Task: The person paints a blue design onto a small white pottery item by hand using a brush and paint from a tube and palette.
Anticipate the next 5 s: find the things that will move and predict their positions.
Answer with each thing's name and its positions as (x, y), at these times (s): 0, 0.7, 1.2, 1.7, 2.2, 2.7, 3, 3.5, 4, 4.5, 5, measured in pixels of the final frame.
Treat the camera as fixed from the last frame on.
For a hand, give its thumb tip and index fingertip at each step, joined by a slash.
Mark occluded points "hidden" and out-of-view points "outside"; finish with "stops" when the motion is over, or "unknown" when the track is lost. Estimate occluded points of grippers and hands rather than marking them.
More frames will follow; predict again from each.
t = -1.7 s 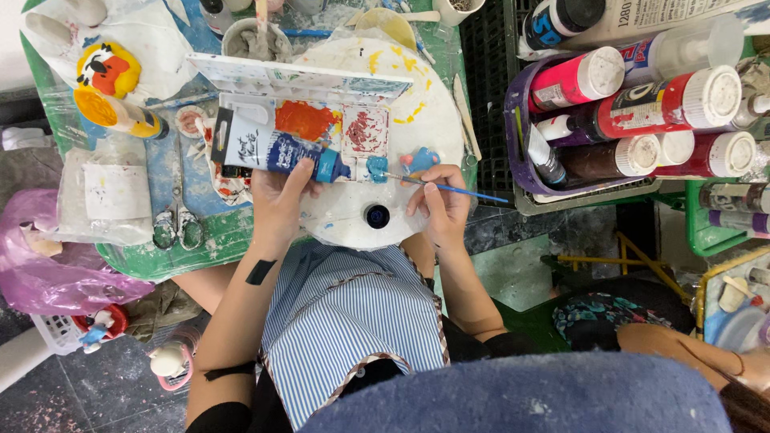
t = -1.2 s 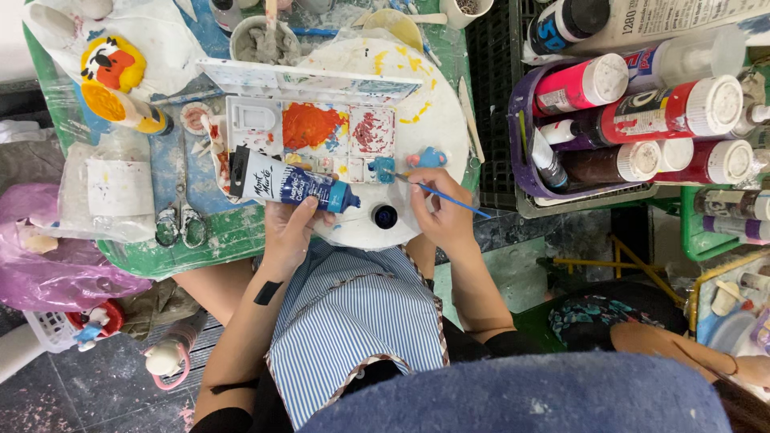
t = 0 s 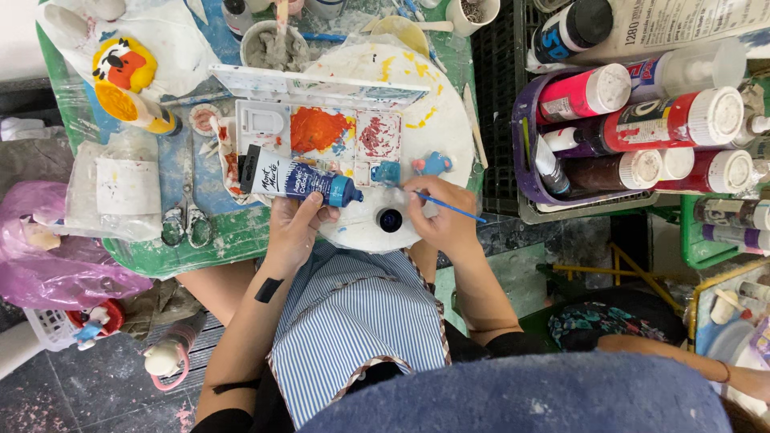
blue-handled paintbrush: (436, 201) (438, 198) (439, 196) (459, 189) (458, 189) (451, 189) (462, 187) (452, 189) (443, 194) (439, 198) (436, 199)
right hand: (412, 193)/(410, 186) (414, 187)/(411, 182) (415, 184)/(411, 178) (436, 178)/(433, 172) (439, 181)/(435, 178) (431, 183)/(427, 182) (443, 179)/(438, 177) (432, 183)/(427, 184) (423, 185)/(423, 180) (414, 188)/(411, 182) (409, 189)/(406, 185)

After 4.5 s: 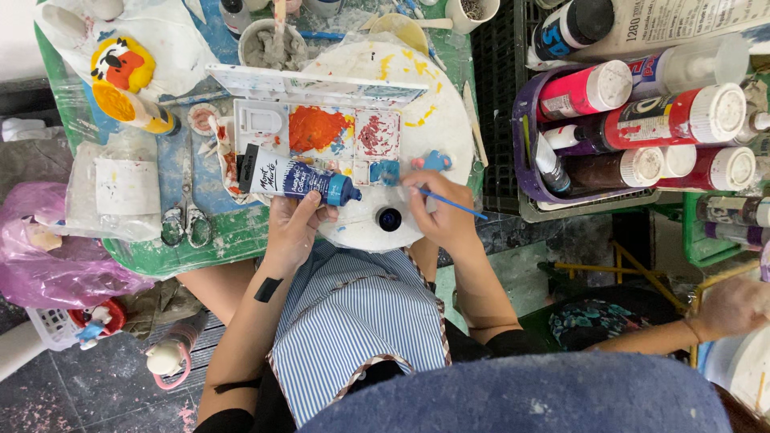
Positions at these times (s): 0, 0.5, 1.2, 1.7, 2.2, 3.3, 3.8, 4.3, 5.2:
blue acrylic paint tube: (295, 178) (294, 180) (293, 206) (201, 198) (256, 191) (324, 203) stops
left hand: (313, 193)/(314, 182) (312, 194)/(315, 184) (290, 204)/(313, 185) (186, 220)/(245, 195) (282, 211)/(235, 188) (334, 225)/(329, 188) stops

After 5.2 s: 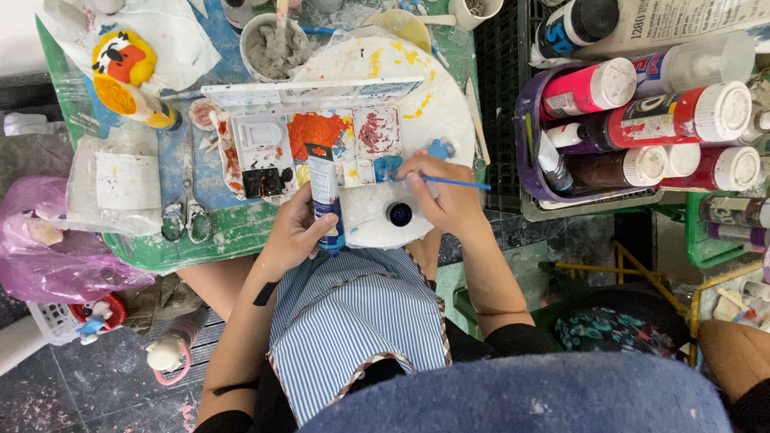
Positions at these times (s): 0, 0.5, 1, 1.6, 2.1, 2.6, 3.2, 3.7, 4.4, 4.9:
blue-handled paintbrush: (442, 180) (440, 176) (444, 173) (439, 180) (470, 172) (484, 178) (457, 190) (461, 186) stops
right hand: (413, 175)/(407, 175) (414, 171)/(409, 172) (417, 164)/(413, 165) (413, 173)/(410, 175) (447, 167)/(449, 165) (469, 171)/(474, 168) (437, 182)/(438, 180) (445, 176)/(444, 175) (443, 177)/(441, 177) (438, 179)/(435, 176)

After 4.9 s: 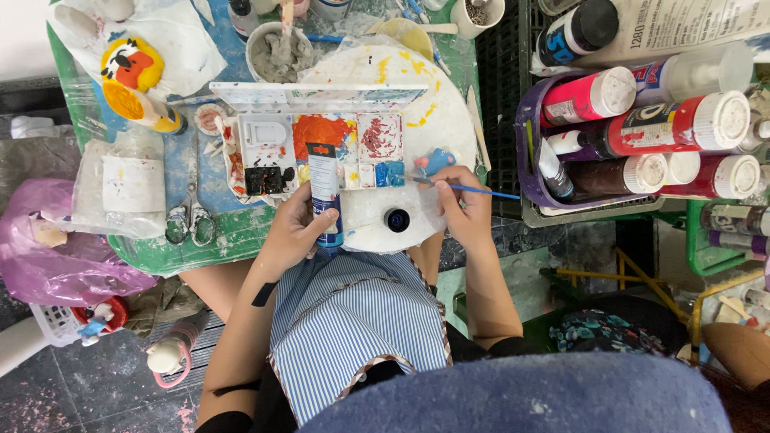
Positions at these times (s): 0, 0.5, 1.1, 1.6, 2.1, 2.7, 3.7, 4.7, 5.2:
blue-handled paintbrush: (460, 186) (459, 186) (467, 185) (449, 198) (444, 192) (443, 189) (433, 187) (439, 185) (438, 183)
right hand: (439, 183)/(437, 180) (440, 180)/(438, 183) (449, 178)/(446, 176) (429, 189)/(427, 182) (421, 182)/(420, 177) (419, 182)/(416, 179) (411, 183)/(413, 182) (412, 178)/(412, 177) (414, 177)/(412, 177)

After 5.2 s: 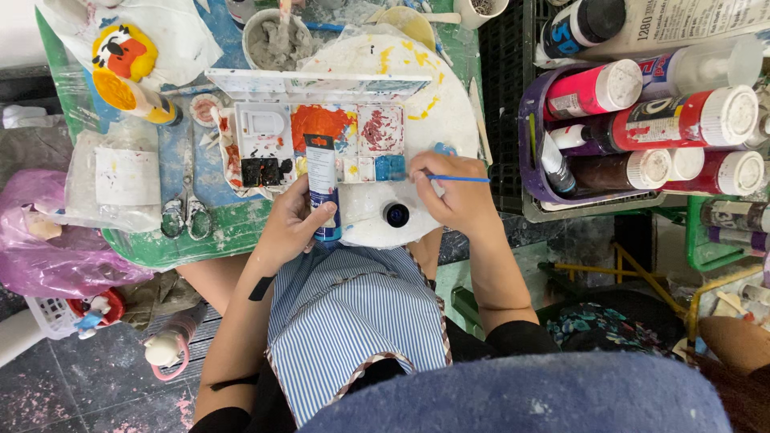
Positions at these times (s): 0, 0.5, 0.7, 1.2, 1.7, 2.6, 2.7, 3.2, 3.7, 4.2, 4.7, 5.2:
blue-handled paintbrush: (440, 178) (448, 178) (445, 185) (436, 189) (447, 179) (466, 171) (467, 172) (464, 184) (455, 191) (449, 178) (461, 172) (460, 166)
right hand: (417, 172)/(414, 172) (422, 170)/(420, 167) (417, 175)/(417, 173) (413, 180)/(414, 180) (419, 172)/(416, 172) (450, 166)/(447, 163) (452, 167)/(451, 160) (445, 178)/(449, 173) (430, 182)/(431, 176) (426, 169)/(428, 164) (439, 167)/(435, 168) (442, 159)/(438, 160)

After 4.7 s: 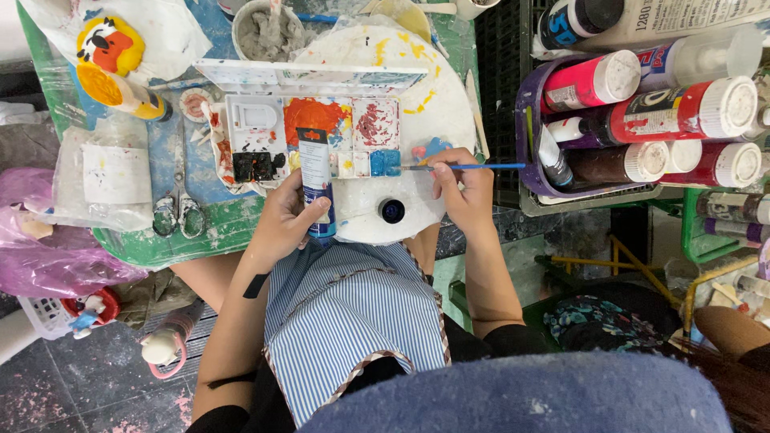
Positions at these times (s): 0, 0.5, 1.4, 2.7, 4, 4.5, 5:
blue-handled paintbrush: (461, 167) (459, 161) (463, 156) (439, 170) (496, 179) stops
right hand: (438, 163)/(434, 163) (441, 154)/(437, 156) (449, 151)/(440, 156) (413, 171)/(410, 166) (490, 169)/(482, 169) (496, 172)/(486, 172) (490, 173)/(484, 167)

